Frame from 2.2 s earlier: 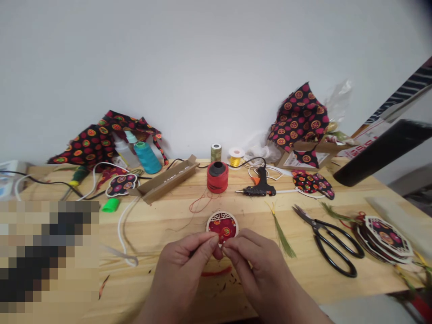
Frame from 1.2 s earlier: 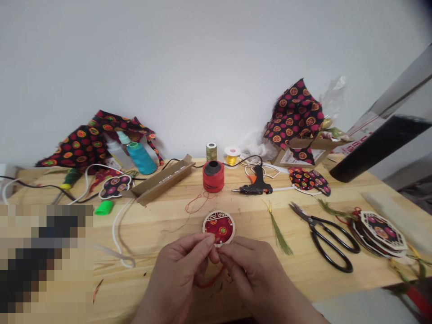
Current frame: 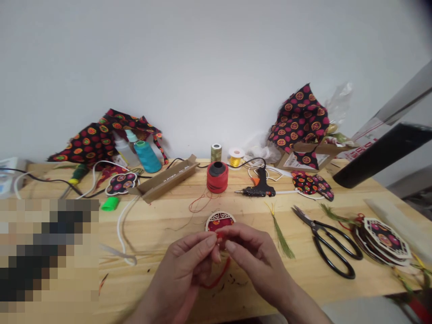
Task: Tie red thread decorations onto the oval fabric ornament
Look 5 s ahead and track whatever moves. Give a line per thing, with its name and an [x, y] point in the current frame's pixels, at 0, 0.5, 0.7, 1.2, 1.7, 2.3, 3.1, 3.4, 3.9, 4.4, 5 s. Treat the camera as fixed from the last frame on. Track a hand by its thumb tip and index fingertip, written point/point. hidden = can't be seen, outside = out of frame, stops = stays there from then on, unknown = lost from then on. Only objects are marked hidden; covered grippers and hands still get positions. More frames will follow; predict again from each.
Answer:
red thread tassel: [221, 252] [225, 253] [225, 250] [226, 250] [222, 253] [223, 252] [225, 245] [225, 243] [222, 246] [222, 247] [232, 258]
left hand: [219, 237]/[220, 252] [222, 240]/[221, 258] [223, 238]/[222, 252] [226, 243]/[226, 265] [223, 241]/[224, 262] [223, 242]/[229, 269] [223, 248]/[230, 236] [218, 251]/[227, 241] [215, 246]/[221, 240] [218, 246]/[224, 242] [232, 259]/[236, 272]
right hand: [226, 243]/[217, 235] [228, 239]/[222, 245] [230, 238]/[217, 239] [229, 237]/[224, 240] [227, 250]/[218, 244] [229, 238]/[226, 249] [231, 238]/[229, 251] [230, 237]/[231, 253] [227, 251]/[219, 250] [226, 254]/[215, 253] [230, 244]/[227, 253]

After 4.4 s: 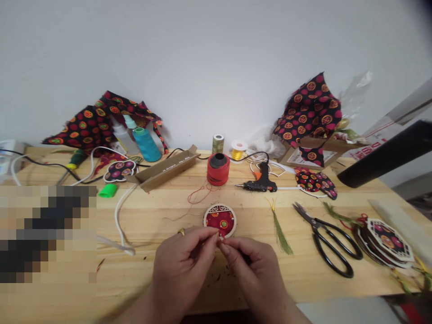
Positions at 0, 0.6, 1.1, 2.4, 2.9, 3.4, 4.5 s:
red thread tassel: [219, 239] [229, 252] [222, 241] [216, 243] [217, 244] [229, 260] [222, 247]
left hand: [216, 239]/[221, 234] [229, 252]/[232, 265] [221, 238]/[225, 252] [217, 229]/[220, 240] [219, 231]/[217, 244] [231, 260]/[229, 267] [221, 240]/[223, 252]
right hand: [223, 247]/[212, 246] [228, 237]/[224, 246] [227, 238]/[219, 242] [223, 255]/[213, 262] [226, 257]/[217, 264] [233, 248]/[222, 255] [229, 254]/[218, 256]

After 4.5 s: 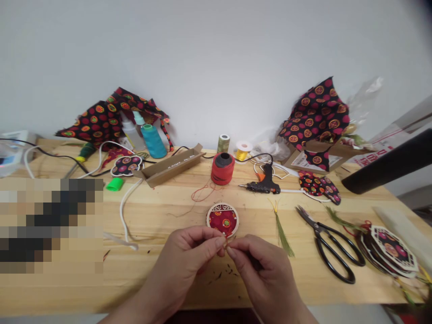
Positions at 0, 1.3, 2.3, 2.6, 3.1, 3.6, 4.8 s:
red thread tassel: [225, 244] [215, 254] [227, 258] [223, 247] [211, 248] [213, 249] [213, 238]
left hand: [225, 237]/[226, 249] [223, 236]/[223, 245] [231, 264]/[233, 271] [224, 246]/[220, 257] [214, 228]/[208, 234] [216, 228]/[211, 240] [218, 227]/[219, 233]
right hand: [232, 251]/[221, 252] [232, 257]/[222, 264] [237, 254]/[233, 265] [235, 241]/[229, 250] [227, 272]/[225, 278] [243, 260]/[238, 264] [217, 249]/[210, 254]

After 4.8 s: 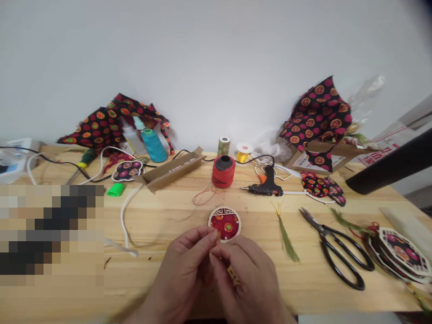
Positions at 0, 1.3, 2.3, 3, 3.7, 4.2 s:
red thread tassel: [215, 244] [220, 246] [220, 255] [219, 260] [217, 261] [219, 256]
left hand: [220, 232]/[221, 238] [220, 242]/[220, 256] [221, 240]/[225, 247] [219, 238]/[218, 239] [222, 242]/[218, 251] [221, 237]/[220, 245]
right hand: [219, 255]/[212, 261] [227, 246]/[220, 245] [234, 248]/[223, 251] [251, 240]/[239, 238] [230, 250]/[223, 256] [228, 253]/[223, 255]

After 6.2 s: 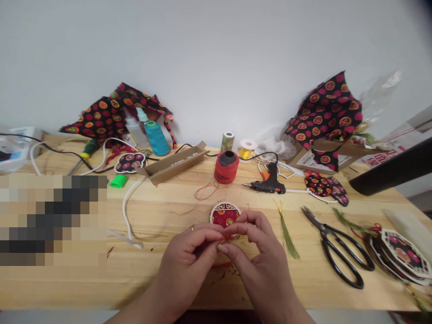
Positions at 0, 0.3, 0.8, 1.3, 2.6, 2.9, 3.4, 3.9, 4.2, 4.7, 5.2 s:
red thread tassel: [223, 243] [224, 243] [224, 248] [224, 249] [212, 247] [213, 243] [213, 241] [212, 241] [211, 239] [207, 261] [213, 249]
left hand: [221, 240]/[230, 241] [221, 243]/[231, 244] [218, 244]/[232, 247] [219, 246]/[235, 250] [219, 229]/[219, 232] [217, 225]/[217, 233] [218, 224]/[217, 230] [218, 224]/[217, 230] [216, 225]/[216, 229] [217, 223]/[217, 222] [218, 227]/[219, 225]
right hand: [228, 240]/[227, 235] [226, 241]/[226, 235] [225, 243]/[228, 240] [224, 246]/[232, 247] [202, 282]/[208, 284] [197, 290]/[207, 293] [187, 310]/[197, 309] outside/[195, 321] outside [221, 318]/outside [218, 239]/[224, 219]

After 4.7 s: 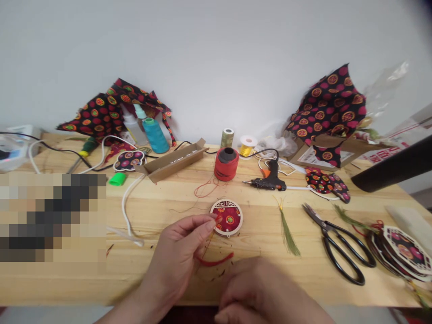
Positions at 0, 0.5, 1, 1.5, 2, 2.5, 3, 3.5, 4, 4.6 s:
red thread tassel: [207, 258] [212, 246] [211, 246] [212, 244] [216, 243] [216, 243] [216, 243] [215, 244] [210, 246] [207, 248]
left hand: [216, 221]/[217, 220] [217, 224]/[219, 222] [217, 225]/[220, 226] [216, 227]/[219, 234] [216, 229]/[220, 236] [217, 227]/[223, 230] [218, 227]/[223, 224] [219, 229]/[223, 230] [216, 223]/[218, 223] [216, 222]/[215, 219]
right hand: [220, 315]/outside [217, 236]/[223, 216] [216, 236]/[218, 248] [218, 245]/[210, 254] [225, 237]/[221, 232] [226, 239]/[222, 227] [226, 238]/[220, 229] [227, 241]/[219, 232] [223, 247]/[217, 238] [219, 257]/[210, 259]

